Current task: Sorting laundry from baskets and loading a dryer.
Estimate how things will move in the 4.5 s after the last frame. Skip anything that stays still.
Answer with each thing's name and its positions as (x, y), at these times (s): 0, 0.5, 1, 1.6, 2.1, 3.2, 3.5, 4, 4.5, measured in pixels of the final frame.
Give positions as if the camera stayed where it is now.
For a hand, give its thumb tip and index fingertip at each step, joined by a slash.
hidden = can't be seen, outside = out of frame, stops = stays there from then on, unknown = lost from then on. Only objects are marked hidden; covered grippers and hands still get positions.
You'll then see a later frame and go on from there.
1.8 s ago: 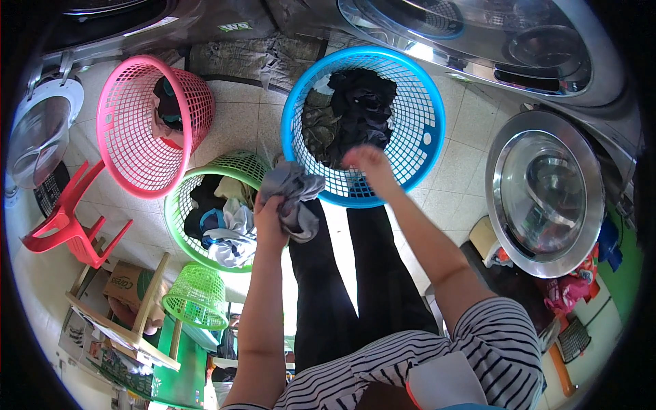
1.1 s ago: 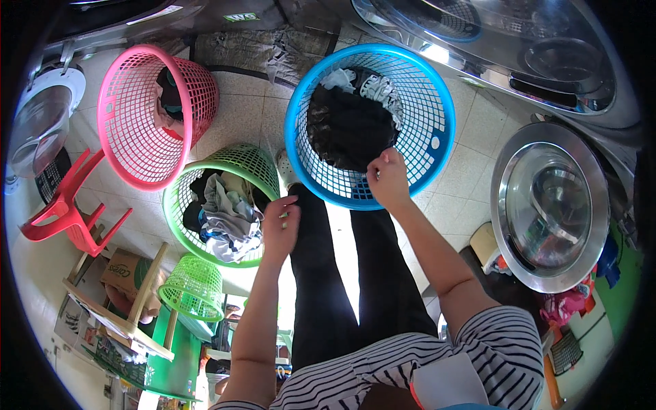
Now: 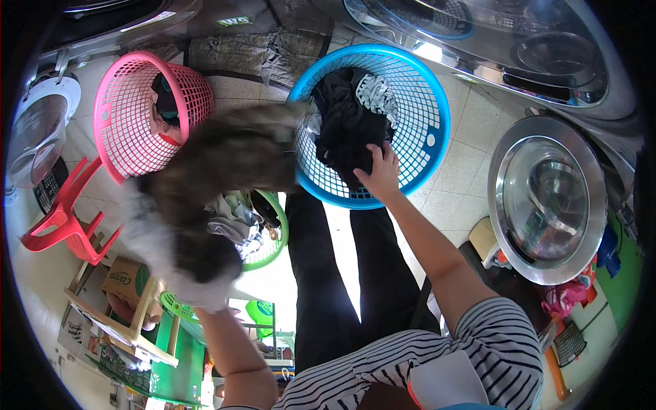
brown patterned garment: (210, 179) (147, 123) stops
black top: (354, 140) (336, 168) (311, 220) (264, 265) (230, 207) hidden hidden hidden hidden
dark grey trousers: (336, 92) (336, 92) (336, 92) (336, 92) (346, 116) (258, 196) (216, 210) (225, 209) (225, 209)
grey garment with black print: (376, 95) (376, 95) (376, 95) (376, 95) (376, 95) (388, 109) (371, 135) (383, 155) (362, 211)
left hand: (184, 260)/(167, 230) (299, 199)/(301, 199) (253, 247)/(253, 240) (221, 295)/(239, 278) (301, 243)/(292, 233) (251, 230)/(230, 220) (262, 206)/(255, 202) (330, 198)/(332, 188) (321, 205)/(323, 183)
right hand: (359, 171)/(371, 148) (346, 202)/(352, 199) (369, 251)/(377, 255) (356, 174)/(355, 164) (337, 158)/(336, 156) (395, 114)/(396, 114) (420, 139)/(409, 136) (409, 188)/(412, 178) (397, 276)/(396, 272)

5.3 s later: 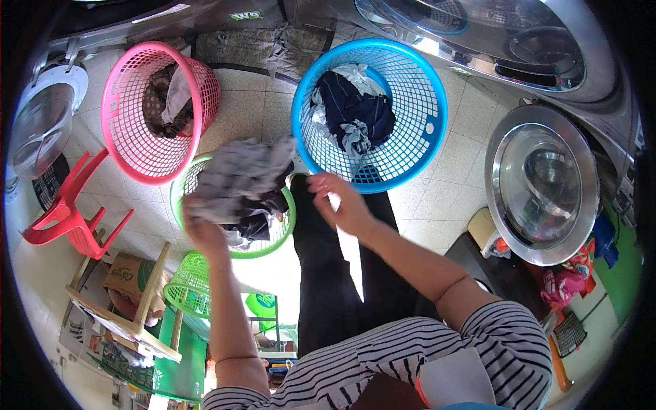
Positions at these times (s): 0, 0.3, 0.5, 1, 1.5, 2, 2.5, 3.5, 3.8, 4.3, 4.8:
dark grey trousers: (256, 210) (256, 210) (256, 210) (256, 210) (253, 183) stops
grey garment with black print: (236, 179) (132, 137) (165, 102) (165, 102) (165, 102) (165, 102) (165, 102) (165, 102) (165, 102) hidden hidden
small grey garment: (356, 137) (354, 137) (362, 130) (247, 202) (227, 169) stops
navy drawstring shorts: (354, 106) (354, 106) (354, 106) (354, 106) (356, 110) (328, 159) (349, 170) (338, 178) (117, 158) (162, 111) (162, 111)
black garment: hidden hidden hidden hidden hidden (382, 116) (382, 116) (382, 116) (379, 120) (373, 133) (344, 198)
left hand: (208, 203)/(201, 195) (162, 182)/(143, 177) (257, 186)/(240, 173) (186, 221)/(196, 204) (267, 187)/(250, 175) (311, 184)/(319, 182) (303, 197)/(304, 191) (312, 218)/(299, 200) (88, 216)/(80, 209) (335, 178)/(330, 166) (344, 192)/(340, 181)
right hand: (323, 200)/(317, 183) (357, 155)/(360, 138) (352, 148)/(355, 138) (291, 229)/(279, 224) (366, 142)/(366, 126) (341, 245)/(340, 236) (401, 214)/(400, 204) (389, 214)/(388, 204) (377, 139)/(386, 122) (368, 152)/(377, 147) (376, 220)/(365, 210)

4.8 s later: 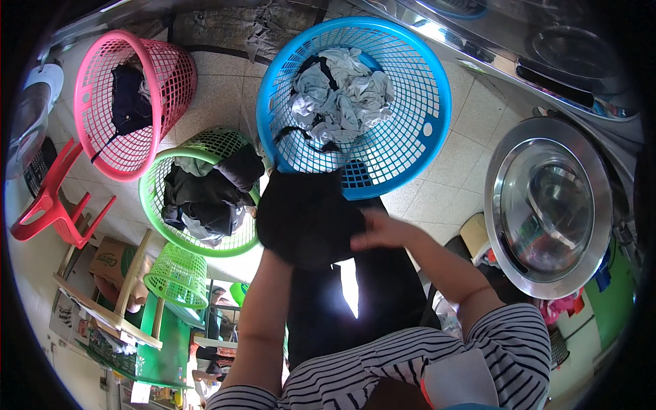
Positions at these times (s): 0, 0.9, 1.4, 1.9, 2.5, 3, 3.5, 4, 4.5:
black garment: (308, 217) (188, 193) (188, 193) hidden hidden hidden hidden hidden hidden
grey shirt with dark trim: (318, 102) (263, 182) (255, 219) (193, 179) (193, 179) hidden hidden hidden hidden
pale grey shirt: (364, 94) (364, 94) (357, 90) (323, 151) (190, 223) (190, 204) stops
small navy garment: hidden (303, 81) (303, 81) (303, 81) (316, 85) (332, 107) (69, 134) (124, 90) (124, 90)
bunch of pale pink and grey cloths: hidden hidden (299, 116) (299, 116) (299, 116) (299, 116) (299, 116) (332, 114) (300, 161)
left hand: (310, 208)/(305, 194) (275, 202)/(293, 189) (195, 285)/(201, 268) (261, 231)/(268, 221) (181, 259)/(169, 257) (239, 204)/(230, 197) (301, 255)/(294, 242) (300, 259)/(292, 252) (307, 249)/(302, 246)
right hand: (347, 242)/(337, 226) (321, 305)/(319, 295) (371, 117)/(378, 99) (328, 277)/(325, 270) (334, 101)/(326, 87) (342, 138)/(355, 132) (129, 210)/(107, 181) (316, 126)/(339, 103) (304, 171)/(310, 146)

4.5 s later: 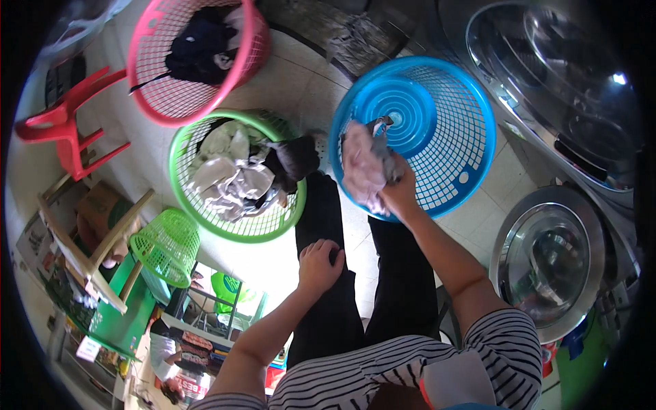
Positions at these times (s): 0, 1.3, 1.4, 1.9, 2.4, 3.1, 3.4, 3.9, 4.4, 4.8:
maroon and pink garment: hidden hidden hidden hidden hidden hidden hidden (458, 330) (384, 226) (371, 151)
yellow and navy shirt: hidden hidden hidden hidden hidden hidden hidden hidden (504, 133) (360, 190)
long black garment: hidden hidden hidden hidden hidden hidden hidden hidden (520, 157) (446, 168)

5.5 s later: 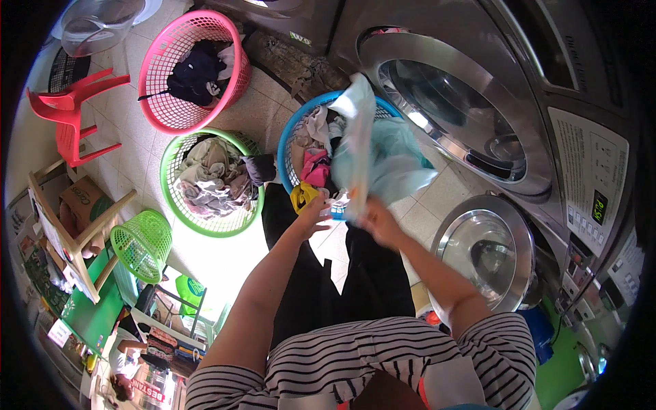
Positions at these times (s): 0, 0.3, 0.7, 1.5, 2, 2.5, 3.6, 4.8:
mint leaf-print sheet: (374, 159) (350, 231) (402, 270) (492, 290) (409, 310) (388, 304) (203, 184) (198, 190)
maroon and pink garment: (315, 167) (315, 167) (315, 167) (315, 167) (315, 167) (315, 167) (315, 167) (194, 102)
left hand: (323, 198)/(326, 198) (342, 208)/(348, 192) (404, 328)/(420, 316) (428, 222)/(432, 186) (413, 376)/(450, 347) (355, 311)/(350, 253) (221, 194)/(203, 179) (184, 119)/(178, 110)
right hand: (360, 218)/(359, 208) (348, 318)/(331, 309) (395, 237)/(405, 214) unknown

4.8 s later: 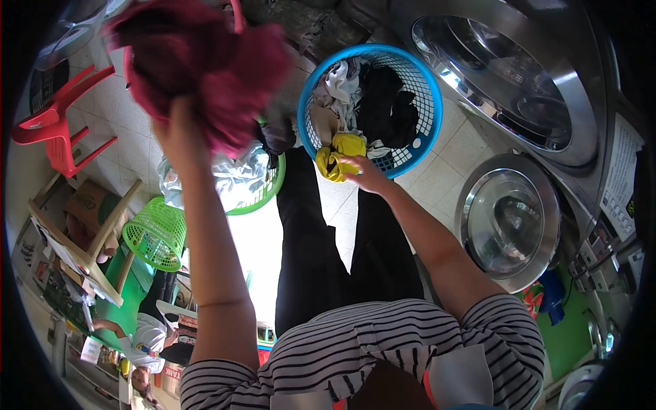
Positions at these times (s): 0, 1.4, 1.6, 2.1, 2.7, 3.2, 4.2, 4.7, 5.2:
maroon and pink garment: (200, 72) (176, 66) stops
yellow and navy shirt: (341, 156) (180, 113) (174, 105) (237, 165) (205, 214) (198, 191) (246, 173) stops
beige garment: (324, 121) (326, 114) (324, 113) (314, 116) (314, 116) (314, 116) (225, 184) (223, 148) (206, 167)
off-white garment: (343, 140) (343, 140) (343, 140) (343, 140) (343, 140) (343, 140) (346, 130) (351, 125) (312, 203)
left hand: (191, 94)/(180, 84) (159, 124)/(168, 114) (159, 132)/(161, 121) (208, 203)/(208, 172) (155, 254)/(157, 254) (187, 233)/(181, 233) (193, 235)/(187, 226) (236, 150)/(219, 143) (297, 202)/(298, 190)
right hand: (346, 175)/(344, 159) (335, 143)/(335, 138) (330, 133)/(330, 127) (290, 155)/(291, 131) (251, 286)/(249, 272) (290, 193)/(287, 177) (351, 139)/(367, 117) (348, 145)/(352, 147) (351, 190)/(349, 195)

